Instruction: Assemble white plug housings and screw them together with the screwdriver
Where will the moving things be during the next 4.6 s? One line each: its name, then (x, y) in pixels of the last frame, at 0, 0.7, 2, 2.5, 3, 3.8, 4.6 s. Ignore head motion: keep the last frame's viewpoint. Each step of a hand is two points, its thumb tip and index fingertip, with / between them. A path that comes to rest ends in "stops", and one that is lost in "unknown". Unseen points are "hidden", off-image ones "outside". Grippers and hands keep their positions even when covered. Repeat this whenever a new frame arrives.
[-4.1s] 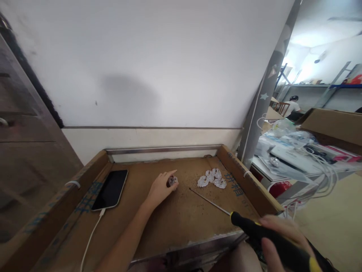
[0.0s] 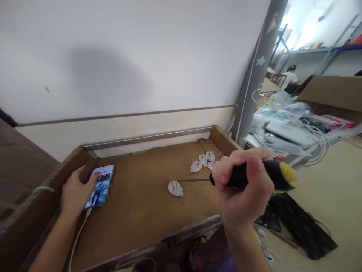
black and yellow screwdriver: (233, 177) (223, 178) (185, 143) (186, 148) (185, 147) (176, 139) (172, 146)
white plug housing: (175, 188) (172, 185) (178, 189) (186, 190) (186, 190) (178, 187) (174, 189)
left hand: (98, 170)/(92, 164) (181, 188)/(180, 176) (181, 189)/(179, 176) (98, 173)/(88, 171) (104, 170)/(94, 165) (182, 183)/(183, 181) (183, 187)/(182, 179)
right hand: (251, 154)/(241, 168) (244, 152)/(234, 167) (179, 106)/(181, 122) (173, 107)/(174, 127) (167, 108)/(181, 119) (162, 109)/(171, 108) (171, 86)/(175, 100)

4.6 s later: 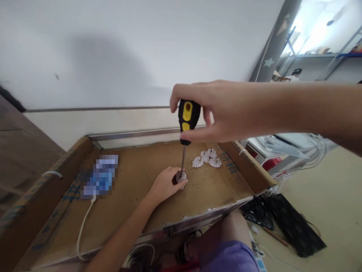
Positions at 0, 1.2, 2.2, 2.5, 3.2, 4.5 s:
white plug housing: (182, 178) (179, 182) (179, 182) (179, 180) (179, 177) (189, 173)
left hand: (185, 181)/(184, 173) (185, 183)/(184, 172) (187, 190)/(184, 171) (187, 186)/(183, 168) (183, 179)/(182, 169) (123, 167)/(107, 158)
right hand: (190, 79)/(195, 92) (194, 140)/(183, 116) (192, 133)/(177, 120) (192, 128)/(174, 116) (193, 132)/(173, 121) (188, 119)/(177, 118)

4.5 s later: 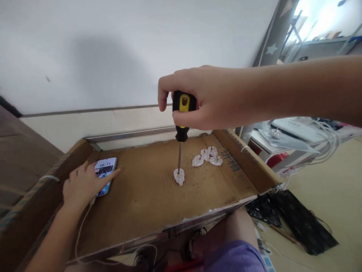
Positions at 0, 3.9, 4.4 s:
white plug housing: (179, 176) (161, 176) (162, 182)
left hand: (120, 168)/(104, 160) (183, 175)/(182, 175) (183, 174)/(182, 175)

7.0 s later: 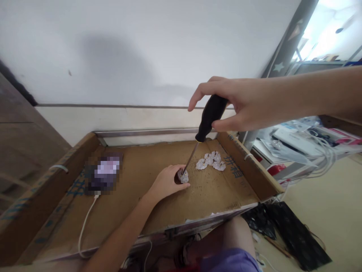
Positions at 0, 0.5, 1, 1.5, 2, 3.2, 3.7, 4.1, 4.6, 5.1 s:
black and yellow screwdriver: (203, 132) (205, 133) (204, 134) (203, 133) (203, 135) (209, 134) (206, 133) (205, 136) (203, 131) (202, 124)
left hand: (188, 184)/(186, 167) (189, 184)/(186, 168) (189, 183)/(186, 168) (185, 175)/(185, 169) (187, 175)/(186, 173) (188, 179)/(186, 170) (186, 176)/(187, 171) (187, 179)/(186, 170) (183, 170)/(183, 167) (176, 165)/(175, 158)
right hand: (208, 125)/(194, 113) (205, 122)/(193, 110) (203, 127)/(193, 116) (206, 130)/(195, 124) (208, 128)/(197, 123) (208, 127)/(194, 115) (205, 132)/(190, 114) (213, 133)/(202, 129) (215, 122)/(201, 118) (213, 123)/(197, 116)

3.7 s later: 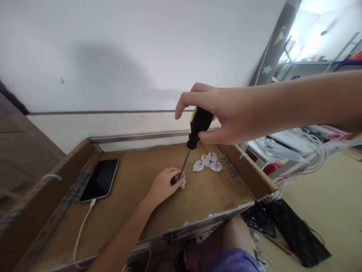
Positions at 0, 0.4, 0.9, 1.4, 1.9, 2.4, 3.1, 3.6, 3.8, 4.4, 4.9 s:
black and yellow screwdriver: (193, 139) (192, 142) (189, 138) (186, 131) (174, 144) (186, 140) (198, 184) stops
white plug housing: (182, 180) (180, 179) (182, 182) (182, 182) (182, 182) (182, 182) (182, 182) (180, 177) (178, 170) (174, 167) (173, 170)
left hand: (183, 180)/(184, 174) (184, 183)/(183, 174) (179, 173)/(179, 171) (172, 169)/(171, 162) (171, 167)/(171, 165) (169, 167)/(169, 162) (172, 169)/(172, 163) (171, 172)/(174, 167) (169, 171)/(172, 166) (173, 176)/(175, 161) (177, 179)/(174, 163)
right hand: (195, 137)/(181, 120) (202, 137)/(192, 134) (202, 128)/(190, 124) (200, 129)/(186, 122) (193, 137)/(176, 134) (197, 134)/(183, 133) (198, 191)/(197, 185) (179, 179)/(179, 171) (177, 173)/(176, 167) (174, 171)/(174, 161) (179, 164)/(181, 157)

